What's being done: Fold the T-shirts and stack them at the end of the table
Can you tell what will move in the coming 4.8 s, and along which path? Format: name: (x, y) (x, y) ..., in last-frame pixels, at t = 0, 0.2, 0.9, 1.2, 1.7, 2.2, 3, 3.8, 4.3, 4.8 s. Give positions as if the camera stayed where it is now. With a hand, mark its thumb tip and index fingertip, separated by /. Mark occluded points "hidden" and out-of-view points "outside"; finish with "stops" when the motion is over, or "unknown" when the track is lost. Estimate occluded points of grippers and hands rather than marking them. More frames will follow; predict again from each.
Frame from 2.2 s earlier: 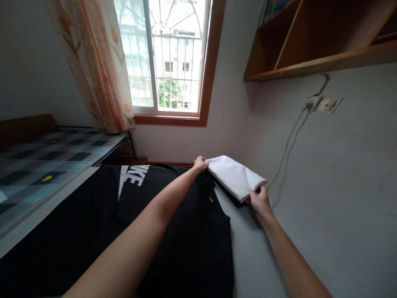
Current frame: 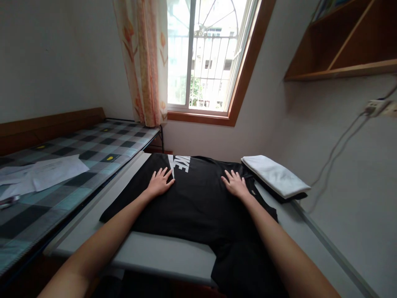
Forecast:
black Nike T-shirt: (192, 199) (192, 199) (192, 199) (191, 200) (181, 198) (178, 196) (183, 192) (183, 188) (185, 189) (187, 190)
left hand: (172, 179)/(171, 170) (160, 174)/(156, 167) (141, 170)/(134, 173) (140, 169)/(136, 172) (130, 170)/(127, 170) (155, 175)/(153, 171) (167, 177)/(164, 169) (219, 223)/(220, 215) (216, 233)/(217, 219) (177, 182)/(170, 172)
right hand: (223, 177)/(227, 171) (217, 180)/(221, 174) (222, 183)/(224, 178) (222, 184)/(224, 178) (213, 182)/(215, 177) (208, 182)/(211, 174) (221, 187)/(221, 180) (242, 186)/(238, 186) (236, 190)/(235, 191) (228, 190)/(232, 182)

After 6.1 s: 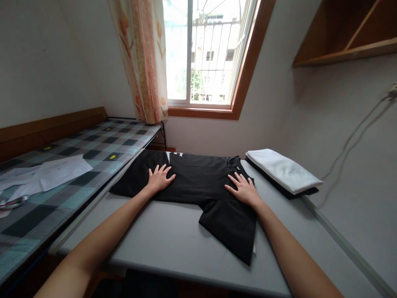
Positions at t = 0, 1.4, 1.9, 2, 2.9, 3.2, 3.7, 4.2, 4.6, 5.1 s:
left hand: (175, 176)/(171, 168) (206, 222)/(220, 211) (211, 194)/(213, 196) (211, 201)/(216, 197) (206, 181)/(204, 183) (212, 195)/(212, 194) (206, 187)/(205, 175) (203, 189)/(204, 182) (200, 192)/(205, 185) (212, 201)/(215, 197)
right hand: (226, 186)/(228, 176) (234, 188)/(231, 185) (232, 190)/(230, 191) (230, 192)/(229, 194) (233, 205)/(223, 183) (241, 200)/(241, 207) (237, 185)/(244, 194) (241, 187)/(240, 186) stops

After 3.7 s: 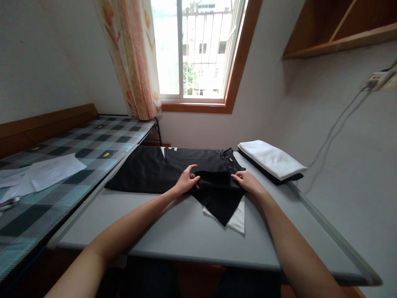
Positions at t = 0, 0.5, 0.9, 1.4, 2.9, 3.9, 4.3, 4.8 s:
plain black T-shirt: (220, 204) (220, 204) (220, 204) (220, 204) (220, 204) (220, 204) (220, 204) (225, 215)
white T-shirt with yellow print: (237, 220) (237, 220) (237, 220) (237, 220) (237, 220) (237, 220) (237, 220) (246, 239)
left hand: (200, 178)/(199, 167) (197, 180)/(198, 173) (195, 183)/(200, 176) (206, 190)/(209, 186) (174, 190)/(180, 189) (136, 186)/(140, 185) (134, 183)/(139, 183) (126, 196)/(130, 195)
right hand: (229, 174)/(236, 182) (233, 176)/(232, 175) (232, 179)/(233, 178) (231, 178)/(233, 177) (222, 190)/(220, 186) (239, 186)/(233, 186) (240, 187)/(235, 186) (248, 195)/(242, 194)

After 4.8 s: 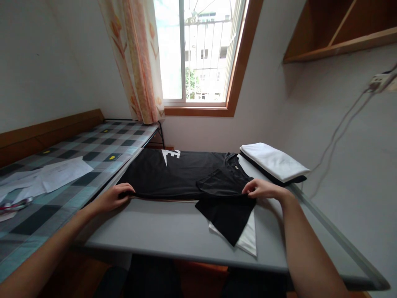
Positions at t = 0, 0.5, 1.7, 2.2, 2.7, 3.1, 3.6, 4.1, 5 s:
black Nike T-shirt: (185, 175) (184, 173) (184, 164) stops
plain black T-shirt: (227, 216) (193, 190) stops
right hand: (250, 197)/(244, 197) (248, 185)/(244, 185) (237, 165)/(236, 164) (237, 168)/(237, 166) (232, 166)/(233, 166) (236, 168)/(237, 166) (238, 170)/(243, 174) (240, 167)/(245, 174) (243, 172)/(250, 179)

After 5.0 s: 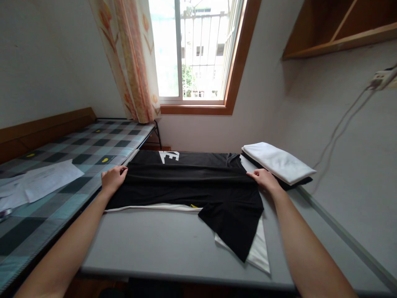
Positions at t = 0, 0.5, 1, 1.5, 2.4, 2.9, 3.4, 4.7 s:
left hand: (126, 170)/(126, 170) (158, 177)/(157, 166) (148, 174)/(145, 165) (144, 174)/(143, 167) (138, 183)/(149, 180) (137, 184)/(138, 183) (142, 186)/(143, 184) (152, 175)/(154, 171)
right hand: (247, 174)/(254, 181) (212, 175)/(212, 168) (218, 176)/(220, 167) (231, 177)/(232, 168) (251, 180)/(241, 176) (254, 179)/(245, 175) (253, 190)/(251, 187) (247, 175)/(247, 176)

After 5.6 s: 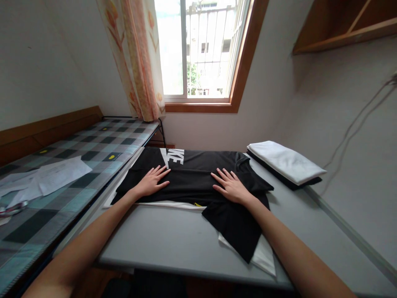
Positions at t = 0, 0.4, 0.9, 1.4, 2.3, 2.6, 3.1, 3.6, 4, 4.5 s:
black Nike T-shirt: (191, 171) (191, 171) (191, 171) (191, 170) (191, 171) (191, 171) (191, 172) (192, 172) (191, 172) (191, 180)
left hand: (169, 183)/(171, 171) (168, 183)/(170, 171) (156, 175)/(155, 166) (154, 174)/(153, 166) (167, 187)/(172, 174) (167, 187)/(172, 174) (162, 193)/(166, 181) (142, 188)/(149, 190) (136, 190)/(143, 193) (129, 209)/(132, 207)
right hand: (213, 187)/(211, 175) (227, 180)/(227, 170) (249, 174)/(250, 171) (251, 173)/(254, 176) (223, 184)/(220, 174) (231, 180)/(229, 175) (236, 189)/(232, 179) (261, 188)/(250, 185) (269, 187)/(256, 185) (271, 206)/(261, 206)

